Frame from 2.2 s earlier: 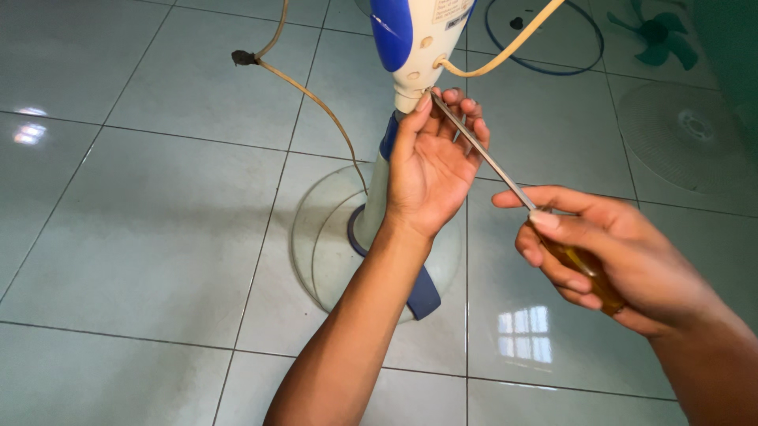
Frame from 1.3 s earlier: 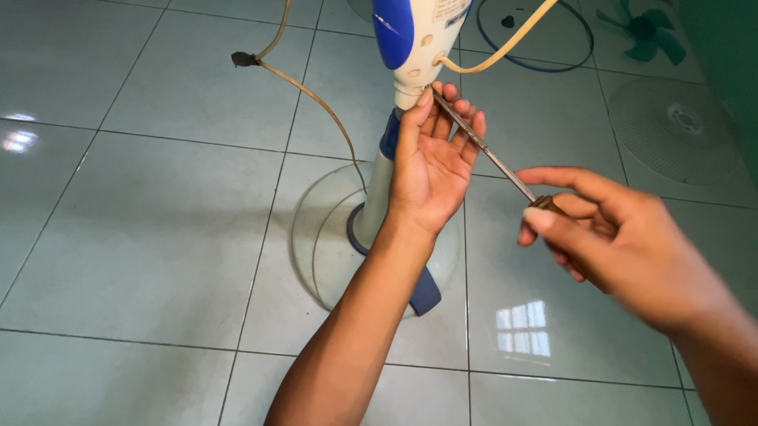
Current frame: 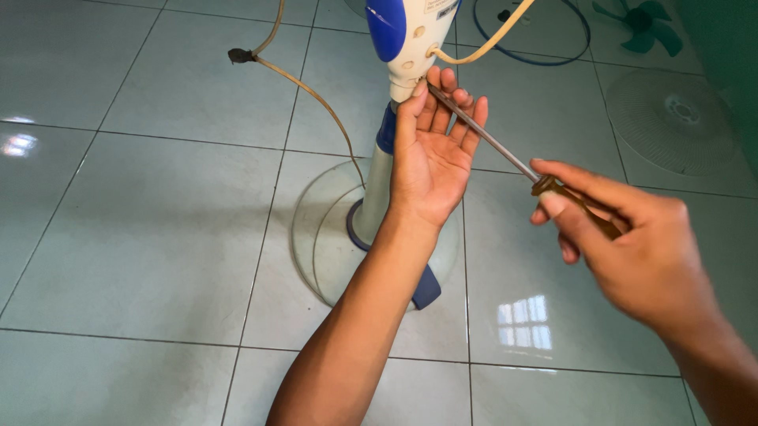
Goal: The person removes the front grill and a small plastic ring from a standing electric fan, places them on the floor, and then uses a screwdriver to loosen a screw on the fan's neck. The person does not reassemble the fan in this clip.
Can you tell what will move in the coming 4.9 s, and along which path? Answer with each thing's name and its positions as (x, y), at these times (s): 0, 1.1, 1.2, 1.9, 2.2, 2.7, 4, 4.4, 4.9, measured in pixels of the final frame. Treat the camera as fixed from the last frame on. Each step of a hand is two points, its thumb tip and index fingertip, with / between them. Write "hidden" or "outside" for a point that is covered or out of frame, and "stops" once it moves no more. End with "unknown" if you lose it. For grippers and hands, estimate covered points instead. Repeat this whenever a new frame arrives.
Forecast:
screwdriver with amber handle: (535, 180) (532, 183) (530, 183) (528, 184) (527, 187) (525, 187) (518, 183) (525, 181) (519, 185)
right hand: (551, 207)/(541, 168) (568, 194)/(527, 189) (568, 194)/(526, 188) (567, 194)/(514, 195) (569, 193)/(511, 199) (565, 193)/(510, 198) (554, 191)/(513, 187) (528, 221)/(536, 170) (544, 210)/(524, 202)

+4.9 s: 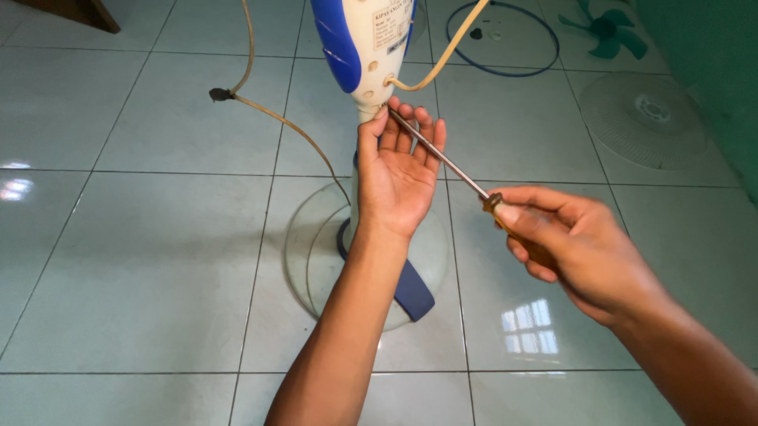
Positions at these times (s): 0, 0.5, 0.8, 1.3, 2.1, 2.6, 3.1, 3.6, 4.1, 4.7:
screwdriver with amber handle: (486, 196) (489, 197) (490, 192) (482, 200) (494, 191) (487, 198) (482, 202) (488, 198) (486, 200) (506, 199)
left hand: (382, 114)/(395, 104) (384, 115)/(397, 103) (383, 114)/(397, 103) (384, 112)/(398, 103) (381, 112)/(398, 106) (380, 115)/(398, 107) (382, 115)/(397, 108) (383, 116)/(398, 110) (385, 117)/(401, 103) (394, 119)/(409, 109)
right hand: (510, 217)/(493, 212) (517, 189)/(475, 224) (495, 220)/(495, 199) (493, 214)/(488, 227) (502, 214)/(517, 192) (502, 215)/(499, 225) (497, 209)/(483, 234) (495, 204)/(488, 220) (486, 216)/(501, 214) (510, 216)/(515, 214)

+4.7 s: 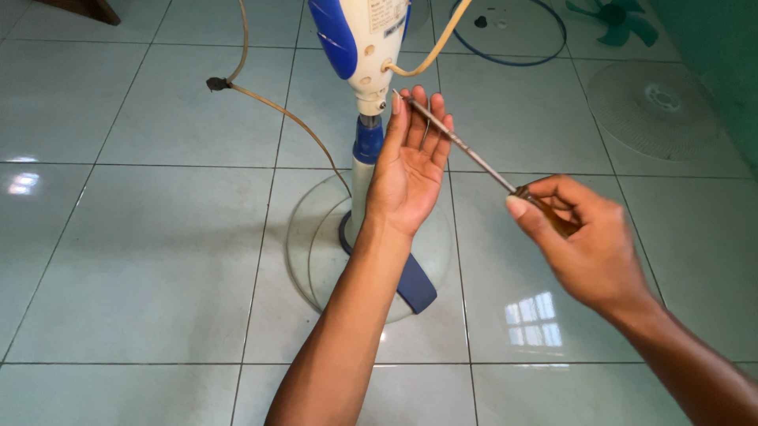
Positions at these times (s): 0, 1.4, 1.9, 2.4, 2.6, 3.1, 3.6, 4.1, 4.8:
screwdriver with amber handle: (512, 191) (565, 191) (507, 183) (492, 183) (492, 182) (488, 183) (481, 186) (475, 186) (474, 184)
small metal screw: (426, 130) (496, 285) stops
left hand: (395, 107)/(411, 96) (499, 203)/(506, 204) (426, 119)/(431, 104) (408, 118)/(416, 109) (408, 117)/(416, 108) (405, 116)/(416, 108) (368, 18)/outside (400, 20)/(394, 4) (392, 16)/(395, 12)
right hand: (516, 207)/(521, 206) (570, 199)/(560, 211) (522, 192)/(498, 207) (502, 183)/(483, 214) (504, 183)/(484, 213) (507, 185)/(480, 213) (496, 185)/(473, 218) (493, 186)/(465, 218) (490, 185)/(465, 216)

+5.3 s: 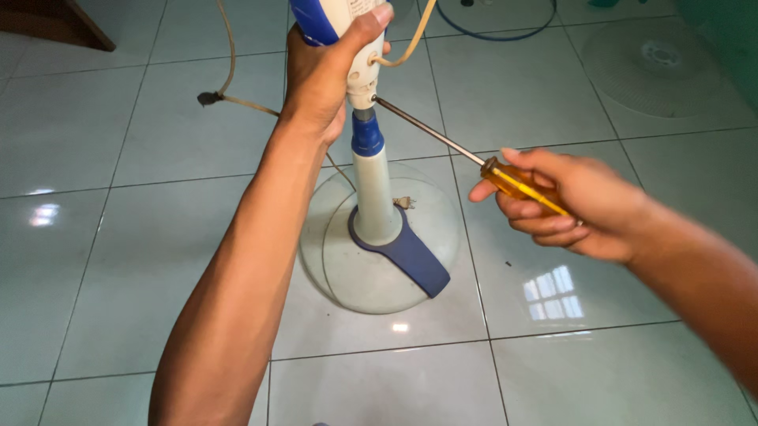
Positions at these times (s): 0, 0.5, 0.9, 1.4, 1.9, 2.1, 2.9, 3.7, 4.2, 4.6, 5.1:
screwdriver with amber handle: (482, 163) (484, 145) (482, 153) (472, 148) (480, 149) (480, 151) (493, 142) (488, 143) (490, 140) (485, 158) (490, 144)
right hand: (502, 151)/(474, 200) (488, 177)/(508, 147) (512, 136)/(483, 183) (472, 182)/(495, 135) (488, 170)/(506, 176) (484, 169)/(506, 156) (494, 161)/(515, 144) (499, 170)/(513, 129) (505, 167)/(524, 145) (503, 147)/(501, 192) (503, 176)/(507, 143)

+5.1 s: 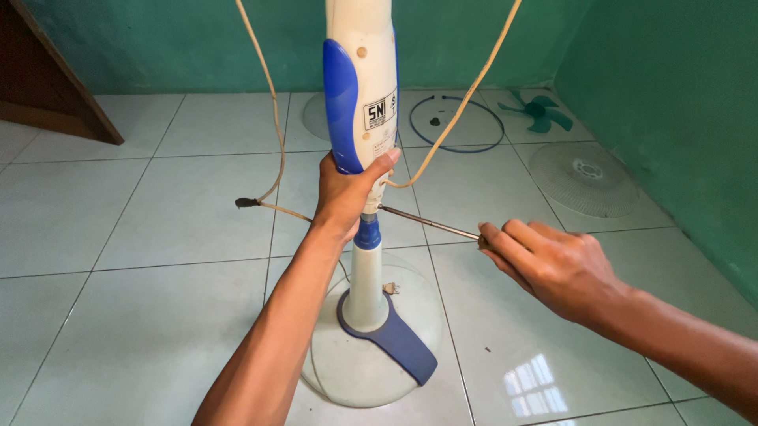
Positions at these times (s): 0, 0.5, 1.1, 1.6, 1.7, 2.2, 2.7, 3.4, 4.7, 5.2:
right hand: (486, 262)/(487, 237) (474, 233)/(471, 271) (485, 234)/(487, 271) (475, 257)/(496, 249) (484, 236)/(489, 277) (477, 264)/(485, 245) (476, 246)/(483, 270) (483, 247)/(485, 268) (481, 242)/(480, 278) (481, 237)/(477, 268)

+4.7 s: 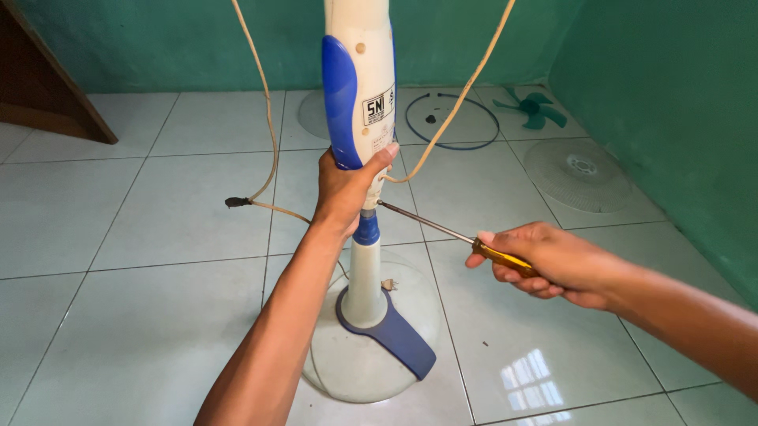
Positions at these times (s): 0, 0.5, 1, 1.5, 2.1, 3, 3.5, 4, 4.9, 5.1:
right hand: (479, 235)/(478, 271) (479, 230)/(475, 262) (479, 250)/(484, 228) (486, 261)/(485, 235) (482, 254)/(483, 249) (481, 248)/(496, 257) (476, 258)/(487, 238) (484, 260)/(488, 253) (481, 241)/(487, 278) (486, 243)/(485, 280)

